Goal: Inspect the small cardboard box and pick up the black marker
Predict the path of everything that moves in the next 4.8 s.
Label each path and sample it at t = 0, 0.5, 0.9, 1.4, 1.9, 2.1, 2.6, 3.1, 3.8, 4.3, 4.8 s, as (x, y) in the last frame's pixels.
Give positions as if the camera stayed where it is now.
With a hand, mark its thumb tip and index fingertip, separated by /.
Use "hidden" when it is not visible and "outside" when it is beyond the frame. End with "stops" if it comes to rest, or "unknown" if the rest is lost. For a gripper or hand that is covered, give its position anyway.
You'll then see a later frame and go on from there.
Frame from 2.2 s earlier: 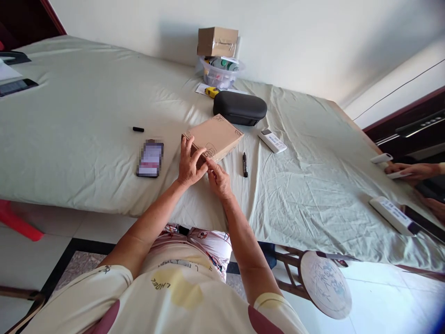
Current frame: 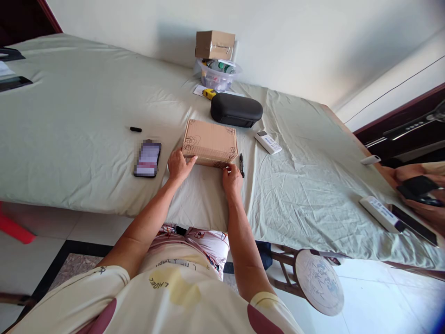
small cardboard box with black doodles: (210, 143) (215, 143) (218, 145) (218, 141) (219, 147) (219, 146) (216, 144) (218, 142) (214, 138) (213, 145) (213, 144)
left hand: (197, 154)/(184, 149) (200, 155)/(185, 142) (210, 162)/(186, 145) (201, 156)/(187, 142) (189, 150)/(188, 150) (187, 160)/(189, 155) (194, 163)/(186, 157) (207, 162)/(187, 150) (193, 152)/(184, 147) (184, 151)/(186, 149) (187, 161)/(185, 158)
right hand: (225, 169)/(225, 167) (227, 163)/(233, 162) (214, 163)/(239, 157) (237, 162)/(238, 160) (239, 163)/(240, 162) (236, 165)/(238, 162) (226, 168)/(233, 162) (216, 163)/(244, 154) (237, 164)/(246, 154) (238, 164)/(236, 162) (234, 166)/(233, 164)

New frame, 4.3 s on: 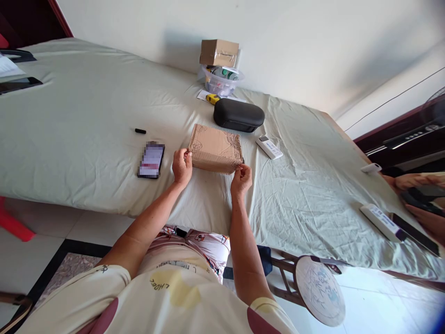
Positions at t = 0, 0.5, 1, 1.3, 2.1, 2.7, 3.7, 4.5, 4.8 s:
small cardboard box with black doodles: (216, 148) (215, 148) (215, 148) (216, 148) (215, 147) (218, 150) (216, 147) (208, 142) (211, 142)
left hand: (187, 154)/(188, 151) (190, 163)/(187, 160) (195, 165)/(188, 160) (202, 166)/(188, 159) (206, 163)/(187, 154) (189, 153)/(188, 150) (190, 157)/(186, 152) (207, 163)/(201, 146) (209, 166)/(206, 149)
right hand: (239, 168)/(238, 166) (235, 170)/(234, 168) (226, 174)/(230, 172) (218, 170)/(232, 168) (220, 167)/(233, 165) (243, 167)/(241, 165) (228, 173)/(231, 170) (206, 176)/(205, 164) (203, 174)/(203, 162)

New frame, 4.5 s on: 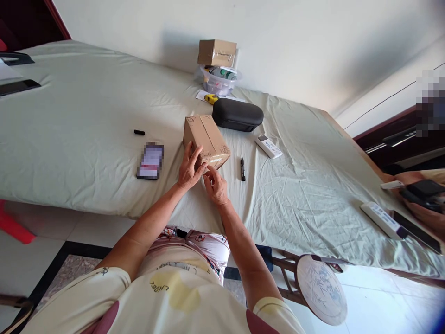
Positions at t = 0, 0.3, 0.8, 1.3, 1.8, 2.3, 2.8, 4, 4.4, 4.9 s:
small cardboard box with black doodles: (207, 142) (209, 143) (208, 144) (208, 144) (209, 143) (204, 140) (208, 140) (216, 135) (225, 142) (228, 143)
left hand: (206, 163)/(200, 146) (208, 166)/(205, 149) (208, 163)/(203, 149) (207, 163)/(202, 149) (207, 164)/(201, 149) (203, 160)/(195, 147) (201, 160)/(194, 145) (203, 161)/(187, 142) (208, 166)/(190, 144) (200, 166)/(193, 149)
right hand: (205, 176)/(204, 164) (203, 174)/(202, 162) (225, 168)/(231, 155) (225, 167)/(231, 155) (223, 168)/(233, 154) (219, 172)/(222, 160) (226, 168)/(225, 167) (205, 174)/(203, 172) (228, 168)/(242, 157) (253, 165)/(265, 154)

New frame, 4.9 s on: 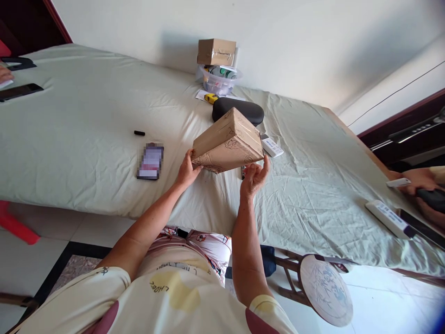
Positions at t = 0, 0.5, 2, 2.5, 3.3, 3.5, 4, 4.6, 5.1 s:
small cardboard box with black doodles: (228, 142) (219, 142) (222, 143) (220, 140) (219, 140) stops
black marker: (243, 172) (243, 172) (243, 172) (243, 172) (241, 165) (239, 167) (252, 173) (226, 178) (235, 176)
left hand: (201, 166)/(193, 149) (196, 169)/(192, 161) (199, 168)/(195, 165) (199, 166)/(191, 153) (193, 162)/(193, 148) stops
right hand: (253, 164)/(265, 153) (230, 166)/(235, 154) (215, 168)/(224, 167) (217, 167)/(220, 168) (235, 171)/(235, 168) (233, 172)/(235, 168) (251, 168)/(252, 174) (213, 173)/(212, 173) (226, 169)/(223, 170)

